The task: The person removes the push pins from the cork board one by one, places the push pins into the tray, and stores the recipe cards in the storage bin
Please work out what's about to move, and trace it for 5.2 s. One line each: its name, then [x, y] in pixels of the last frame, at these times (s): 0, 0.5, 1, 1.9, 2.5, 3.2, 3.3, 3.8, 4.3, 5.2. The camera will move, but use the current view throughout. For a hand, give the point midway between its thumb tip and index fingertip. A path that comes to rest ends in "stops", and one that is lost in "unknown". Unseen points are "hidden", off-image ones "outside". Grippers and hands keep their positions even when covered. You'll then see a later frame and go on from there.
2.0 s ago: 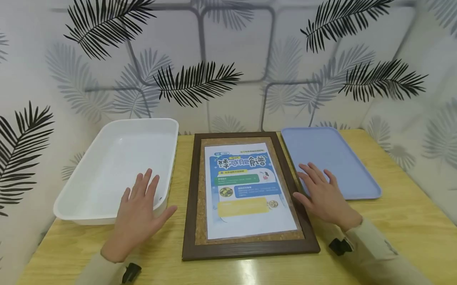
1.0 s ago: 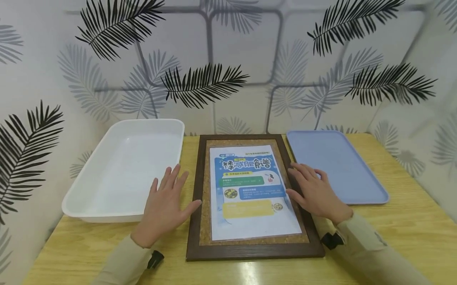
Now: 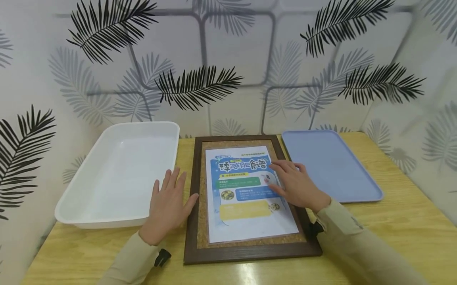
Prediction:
left hand: [195, 180] [201, 178] [205, 178] [210, 174] [214, 171] [217, 165] stops
right hand: [266, 173] [258, 171] [249, 172] [236, 168] [231, 170] [229, 168] [229, 168] [225, 160] [223, 158] [221, 158]

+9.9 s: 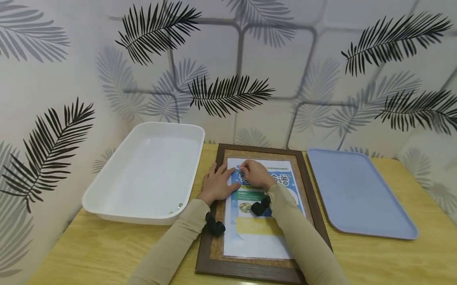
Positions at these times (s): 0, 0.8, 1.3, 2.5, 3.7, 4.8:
small blue push pin: [239, 167] [240, 167] [241, 168] [250, 168] [274, 173] [296, 172]
right hand: [241, 167] [242, 166] [244, 167] [251, 168] [273, 170] [292, 170]

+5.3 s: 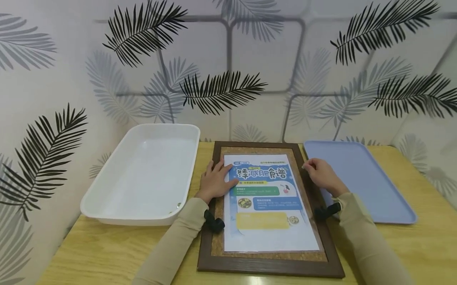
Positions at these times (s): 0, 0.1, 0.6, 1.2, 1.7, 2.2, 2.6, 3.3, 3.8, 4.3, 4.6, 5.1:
small blue push pin: [302, 167] [305, 167] [314, 170] [321, 175] [322, 176] [322, 176] hidden hidden hidden hidden hidden hidden
right hand: [300, 165] [302, 165] [310, 166] [316, 172] [318, 175] [318, 171] [303, 170] [293, 174] [292, 174] [293, 173] [292, 174] [291, 179]

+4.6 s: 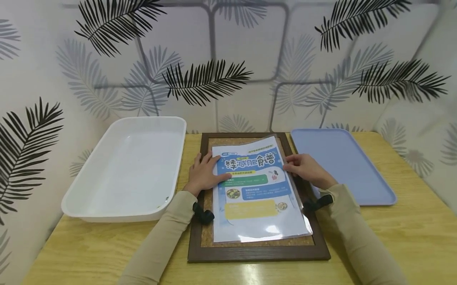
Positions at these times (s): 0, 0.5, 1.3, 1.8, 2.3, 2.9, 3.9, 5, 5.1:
laminated recipe card: [252, 188] [252, 186] [254, 181] [259, 172] [256, 169] [251, 168] [209, 161] [152, 161] [145, 160]
right hand: [280, 163] [279, 167] [281, 165] [284, 160] [285, 160] [280, 156] [243, 150] [190, 150] [184, 150]

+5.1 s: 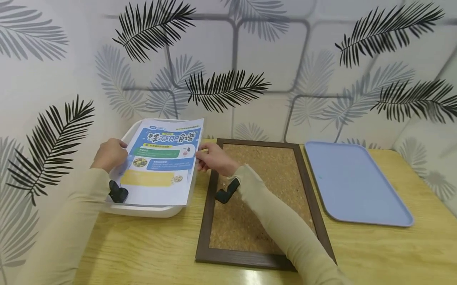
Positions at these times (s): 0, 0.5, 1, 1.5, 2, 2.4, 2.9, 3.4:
laminated recipe card: [161, 159] [155, 161] [153, 161] [155, 163] [153, 168] stops
left hand: [135, 149] [127, 150] [126, 151] [129, 149] [131, 150] [133, 149] [136, 150] [150, 152]

